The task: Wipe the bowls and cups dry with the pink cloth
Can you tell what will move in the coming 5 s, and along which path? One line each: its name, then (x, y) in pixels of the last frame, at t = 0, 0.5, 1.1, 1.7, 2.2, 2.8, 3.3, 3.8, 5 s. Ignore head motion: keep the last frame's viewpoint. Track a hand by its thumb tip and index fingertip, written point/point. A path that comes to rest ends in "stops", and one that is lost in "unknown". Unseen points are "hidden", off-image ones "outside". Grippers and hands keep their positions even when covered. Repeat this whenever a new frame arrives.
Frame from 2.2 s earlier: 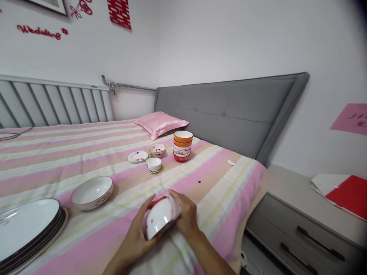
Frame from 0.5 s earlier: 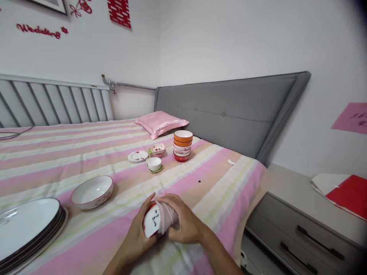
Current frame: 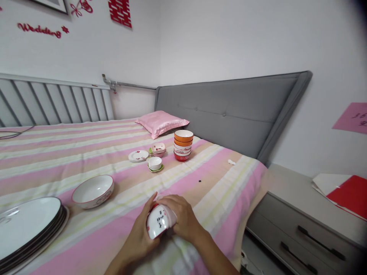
white floral bowl with red rim and foot: (161, 219) (160, 213) (157, 209) (153, 212) (154, 211) (155, 210) (154, 211) (159, 206) (161, 202)
pink cloth: (171, 217) (168, 226) (161, 225) (183, 199) (156, 218) (159, 215) (155, 216) (157, 219) (167, 204)
left hand: (160, 231)/(156, 193) (158, 225)/(153, 192) (156, 211)/(153, 201) (147, 202)/(148, 201) unknown
right hand: (171, 222)/(156, 203) (173, 216)/(164, 197) (173, 211)/(165, 197) (187, 190)/(187, 186) (162, 205)/(165, 190) (170, 197)/(174, 188) (153, 224)/(151, 209) (149, 231)/(150, 212) (158, 223)/(158, 204)

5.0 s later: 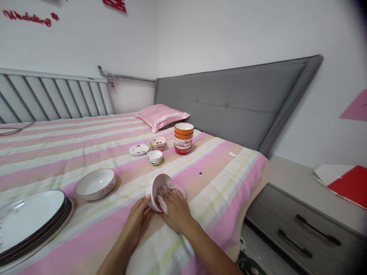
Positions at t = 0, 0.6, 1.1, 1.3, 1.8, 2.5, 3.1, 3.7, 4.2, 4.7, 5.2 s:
white floral bowl with red rim and foot: (161, 193) (167, 201) (162, 197) (162, 195) (163, 193) (163, 196) (161, 194) (163, 196) (161, 193) (159, 196) (157, 196)
pink cloth: (167, 196) (179, 204) (165, 208) (167, 200) (168, 203) (169, 207) (166, 204) (171, 203) (165, 203) (164, 200) (163, 204)
left hand: (151, 195)/(157, 194) (161, 209)/(159, 191) (153, 199)/(155, 188) (151, 197)/(154, 189) (154, 200)/(156, 192) (154, 199)/(156, 191) (150, 195)/(155, 196) (158, 202)/(154, 190) (151, 196)/(154, 192) (163, 203)/(152, 191) (156, 201)/(150, 194)
right hand: (159, 213)/(158, 196) (166, 193)/(163, 193) (157, 223)/(155, 202) (160, 217)/(158, 195) unknown

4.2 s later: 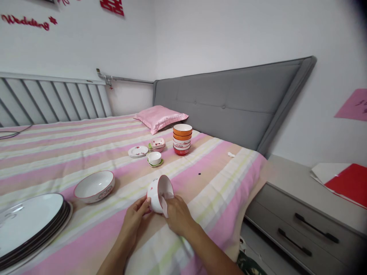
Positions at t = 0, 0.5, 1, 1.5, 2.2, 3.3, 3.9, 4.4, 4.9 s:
white floral bowl with red rim and foot: (160, 195) (158, 197) (156, 198) (150, 196) (154, 211) (156, 209) (158, 209) (168, 207) (164, 204)
pink cloth: (165, 204) (163, 202) (162, 206) (176, 187) (153, 204) (157, 204) (159, 194) (180, 193) (181, 193)
left hand: (150, 198)/(154, 193) (162, 204)/(151, 193) (155, 203)/(149, 195) (150, 204)/(139, 191) (156, 215)/(156, 209) (157, 210)/(153, 195) (162, 215)/(157, 198) (159, 223)/(164, 195) (167, 221)/(159, 193)
right hand: (167, 213)/(158, 200) (165, 212)/(159, 210) (164, 211)/(156, 206) (179, 196)/(174, 184) (149, 225)/(147, 202) (153, 224)/(144, 205) (162, 202)/(158, 188) (177, 186)/(174, 188) (178, 187)/(176, 189)

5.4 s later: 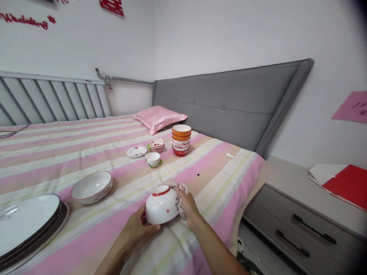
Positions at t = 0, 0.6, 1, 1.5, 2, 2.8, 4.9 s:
white floral bowl with red rim and foot: (163, 205) (161, 208) (157, 211) (161, 214) (157, 218) (147, 222) hidden
pink cloth: (179, 193) (179, 197) (174, 194) (169, 191) (161, 192) (152, 198) (142, 172)
left hand: (163, 225)/(159, 200) (148, 201)/(149, 200) (146, 199)/(144, 197) (163, 215)/(158, 205) (162, 214)/(157, 204) (152, 219)/(157, 212) (135, 177)/(141, 185)
right hand: (176, 189)/(174, 190) (176, 193)/(173, 188) (171, 193)/(170, 185) (171, 194)/(167, 185) (165, 199)/(159, 185) (155, 202)/(150, 190) (138, 180)/(135, 169)

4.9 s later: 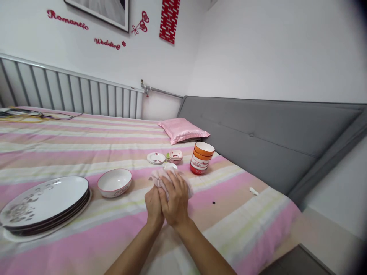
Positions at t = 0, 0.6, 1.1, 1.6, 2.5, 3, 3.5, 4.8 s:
white floral bowl with red rim and foot: hidden (165, 183) hidden hidden (157, 175) (157, 172) (157, 168) hidden
pink cloth: (167, 180) (161, 170) (161, 170) (159, 169) (166, 165) (164, 160) (162, 160) (166, 172)
left hand: (159, 183)/(164, 193) (160, 178)/(164, 187) (159, 182)/(159, 186) unknown
right hand: (163, 188)/(161, 175) (162, 167)/(159, 168) (155, 179)/(151, 169) (155, 170)/(152, 168) (169, 161)/(164, 163) (167, 165)/(166, 158) (163, 166)/(161, 160) (159, 172)/(156, 170)

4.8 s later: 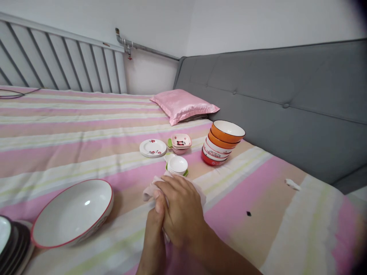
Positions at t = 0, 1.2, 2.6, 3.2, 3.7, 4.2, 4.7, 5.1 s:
white floral bowl with red rim and foot: hidden (187, 213) (174, 193) (178, 203) (177, 201) (160, 192) (157, 191) (170, 195)
pink cloth: (172, 189) (183, 183) (189, 159) (172, 182) (180, 182) (179, 192) (181, 201) (187, 190)
left hand: (160, 199)/(170, 194) (167, 194)/(170, 198) (171, 196)/(166, 188) (179, 200)/(169, 185) (177, 204)/(167, 186) (167, 200)/(149, 186) (167, 201)/(147, 185) (172, 201)/(161, 185)
right hand: (159, 193)/(152, 185) (188, 189)/(186, 189) (188, 164)/(187, 156) (176, 179)/(167, 167) (182, 172)/(173, 169) (177, 173)/(173, 177) (177, 177)/(176, 184) (185, 173)/(185, 175)

